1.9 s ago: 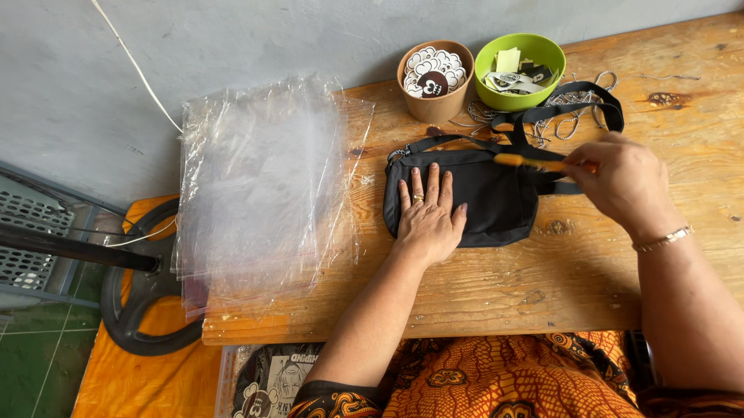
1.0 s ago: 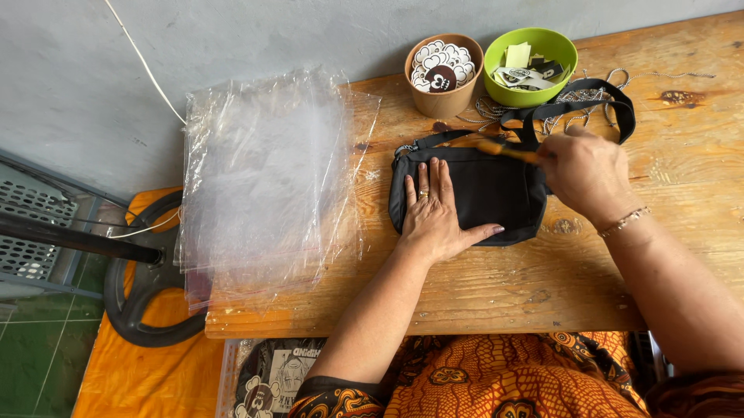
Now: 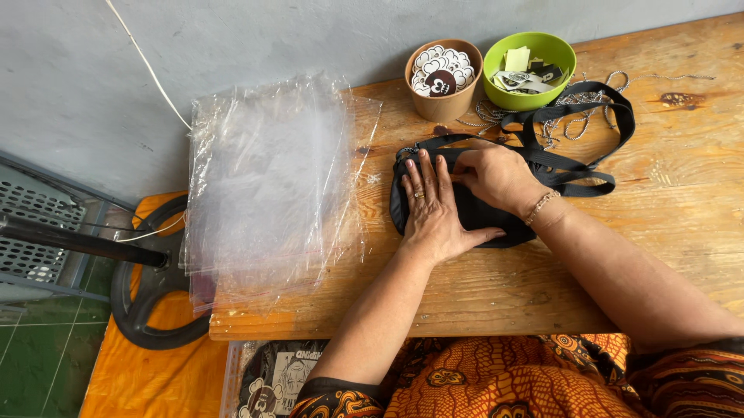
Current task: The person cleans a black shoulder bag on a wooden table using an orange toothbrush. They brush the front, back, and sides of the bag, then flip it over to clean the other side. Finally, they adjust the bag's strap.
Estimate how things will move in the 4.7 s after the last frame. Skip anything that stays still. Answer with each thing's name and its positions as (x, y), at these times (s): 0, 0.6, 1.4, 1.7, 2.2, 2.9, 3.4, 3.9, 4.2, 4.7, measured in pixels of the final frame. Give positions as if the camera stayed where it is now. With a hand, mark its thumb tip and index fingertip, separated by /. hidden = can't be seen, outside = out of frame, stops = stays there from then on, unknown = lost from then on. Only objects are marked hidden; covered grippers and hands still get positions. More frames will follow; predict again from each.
orange toothbrush: (456, 176) (524, 166) (521, 175) (438, 163) (549, 181) (528, 222) (550, 189) (564, 169) (574, 167) (509, 220)
left hand: (501, 241)/(438, 157) (508, 237)/(434, 157) (507, 234)/(432, 158) (505, 240)/(434, 155) (507, 238)/(433, 157) (472, 184)/(435, 158) (467, 187)/(437, 167) (466, 195)/(440, 165) (464, 189)/(435, 165) (461, 172)/(434, 164)
right hand: (460, 178)/(461, 173) (551, 172)/(554, 170) (540, 183)/(545, 180) (452, 169)/(452, 162) (576, 187)/(576, 179) (558, 224)/(562, 226) (591, 191)/(579, 191) (594, 177)/(597, 174) (602, 176)/(604, 169) (533, 220)/(540, 222)

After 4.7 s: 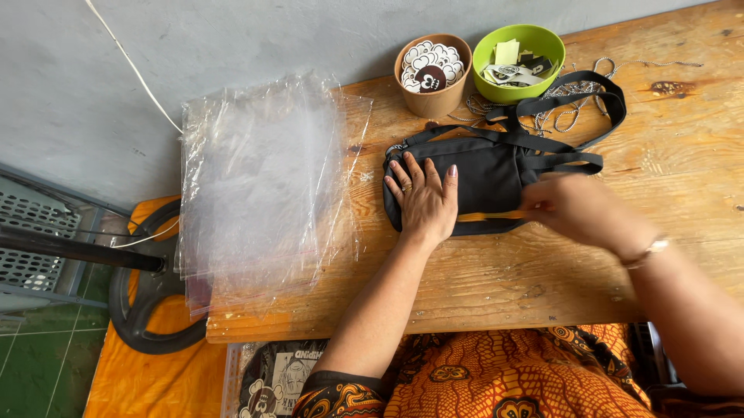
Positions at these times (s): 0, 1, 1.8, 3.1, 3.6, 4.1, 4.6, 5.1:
orange toothbrush: (502, 215) (493, 212) (569, 135) (499, 198) (500, 180) (467, 216) (504, 193) (539, 179)
left hand: (452, 168)/(426, 161) (446, 164)/(425, 163) (456, 168)/(428, 163) (445, 163)/(426, 160) (421, 163)/(437, 165) (430, 170)/(439, 163) (438, 170)/(439, 162) (451, 183)/(442, 157)
right hand: (526, 214)/(532, 216) (519, 210)/(522, 213) (588, 148)/(596, 145) (511, 201)/(514, 200) (522, 182)/(524, 176) (483, 216)/(483, 215) (532, 200)/(534, 195) (565, 188)/(564, 182)

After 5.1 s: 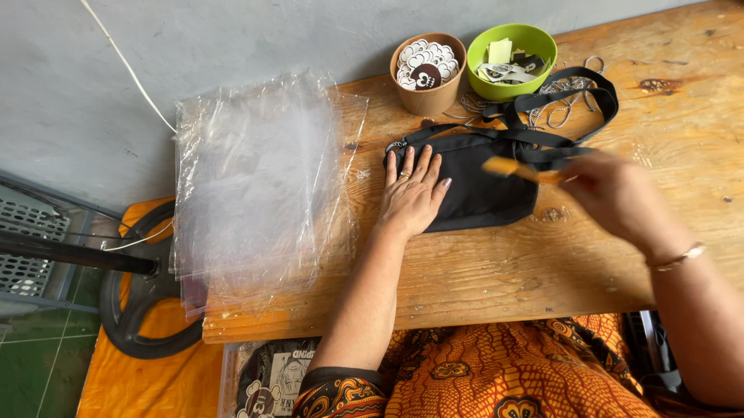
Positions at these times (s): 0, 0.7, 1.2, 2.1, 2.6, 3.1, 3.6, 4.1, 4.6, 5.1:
orange toothbrush: (535, 175) (547, 166) (553, 190) (565, 171) (454, 208) (551, 197) (535, 207) (502, 204) (532, 196) (537, 167)
left hand: (448, 181)/(438, 155) (448, 188)/(437, 158) (448, 187)/(434, 156) (448, 188)/(438, 158) (441, 169)/(438, 160) (443, 171)/(441, 158) (453, 193)/(438, 159) (449, 187)/(439, 157) (448, 187)/(439, 159) (436, 169)/(433, 139)
right hand: (560, 183)/(559, 178) (577, 173)/(574, 163) (579, 188)/(577, 189) (593, 175)/(596, 177) (466, 208)/(469, 208) (582, 198)/(581, 195) (561, 205)/(572, 206) (528, 201)/(528, 200) (559, 197)/(559, 194) (566, 172)/(569, 169)

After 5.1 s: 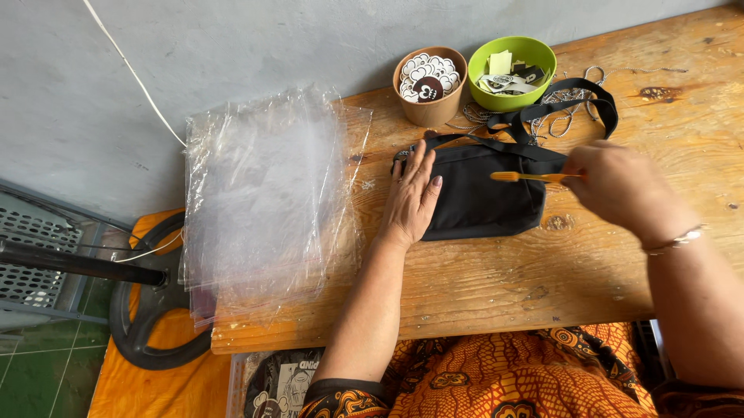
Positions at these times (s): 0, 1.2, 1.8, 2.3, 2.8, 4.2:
orange toothbrush: (538, 176) (558, 159) (500, 162) (493, 164) (496, 157) (497, 185)
left hand: (438, 180)/(434, 150) (444, 187)/(432, 154) (450, 195)/(425, 153) (451, 199)/(423, 150) (455, 199)/(421, 146) (454, 184)/(438, 161)
right hand: (566, 181)/(570, 178) (590, 161)/(593, 159) (520, 167)/(521, 167) (510, 169)/(512, 169) (511, 161)/(513, 161) (507, 187)/(520, 186)

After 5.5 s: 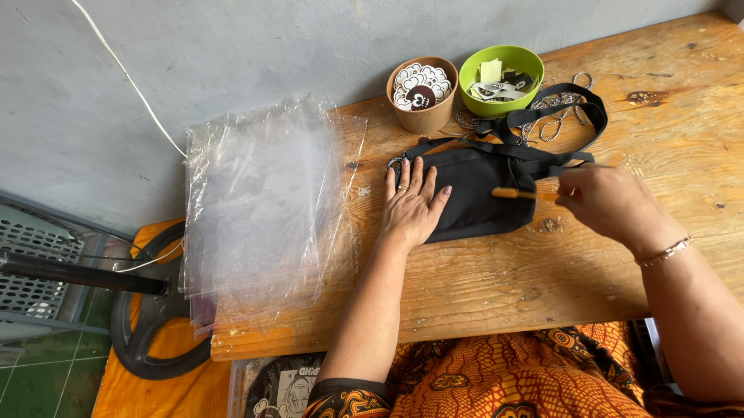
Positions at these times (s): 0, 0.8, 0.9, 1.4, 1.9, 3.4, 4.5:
orange toothbrush: (536, 195) (545, 167) (522, 210) (543, 163) (488, 198) (451, 190) (447, 173)
left hand: (452, 189)/(433, 170) (466, 210)/(429, 166) (472, 219)/(431, 166) (471, 221)/(429, 165) (473, 224)/(424, 155) (470, 231)/(413, 146) (467, 229)/(401, 149)
right hand: (563, 197)/(561, 195) (565, 176)/(573, 176) (546, 214)/(550, 214) (565, 170)/(571, 169) (508, 198)/(510, 195) (459, 191)/(462, 186) (452, 173)/(455, 171)

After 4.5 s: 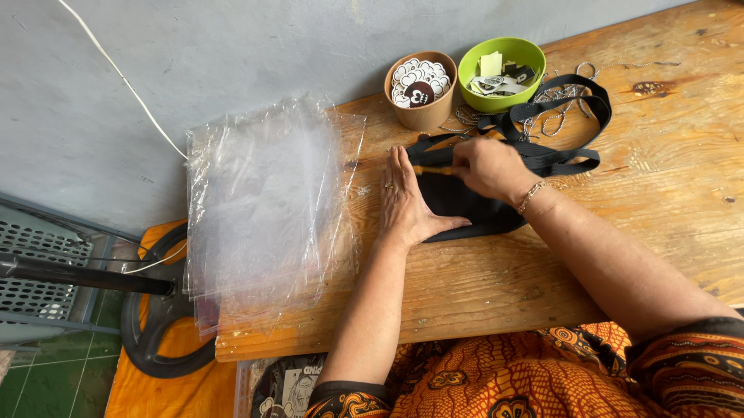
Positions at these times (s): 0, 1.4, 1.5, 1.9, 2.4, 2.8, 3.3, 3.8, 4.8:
black shoulder bag: (464, 194) (464, 195) (463, 195) (461, 195) (465, 196) (497, 176) (501, 147) (445, 173) (482, 215)
orange toothbrush: (448, 171) (546, 163) (525, 211) (535, 208) (510, 180) (585, 112) (552, 131) (500, 149) (504, 164)
left hand: (468, 229)/(400, 147) (460, 222)/(410, 157) (458, 222)/(408, 157) (459, 222)/(410, 159) (455, 200)/(403, 152) (513, 275)/(489, 171) (456, 193)/(464, 162) (421, 173)/(431, 160) (412, 172)/(420, 173)
right hand: (454, 171)/(456, 169) (570, 174)/(579, 174) (552, 212)/(551, 214) (567, 208)/(560, 211) (518, 204)/(537, 194) (552, 144)/(566, 157) (528, 151)/(543, 181) (472, 165)/(487, 123) (528, 177)/(512, 165)

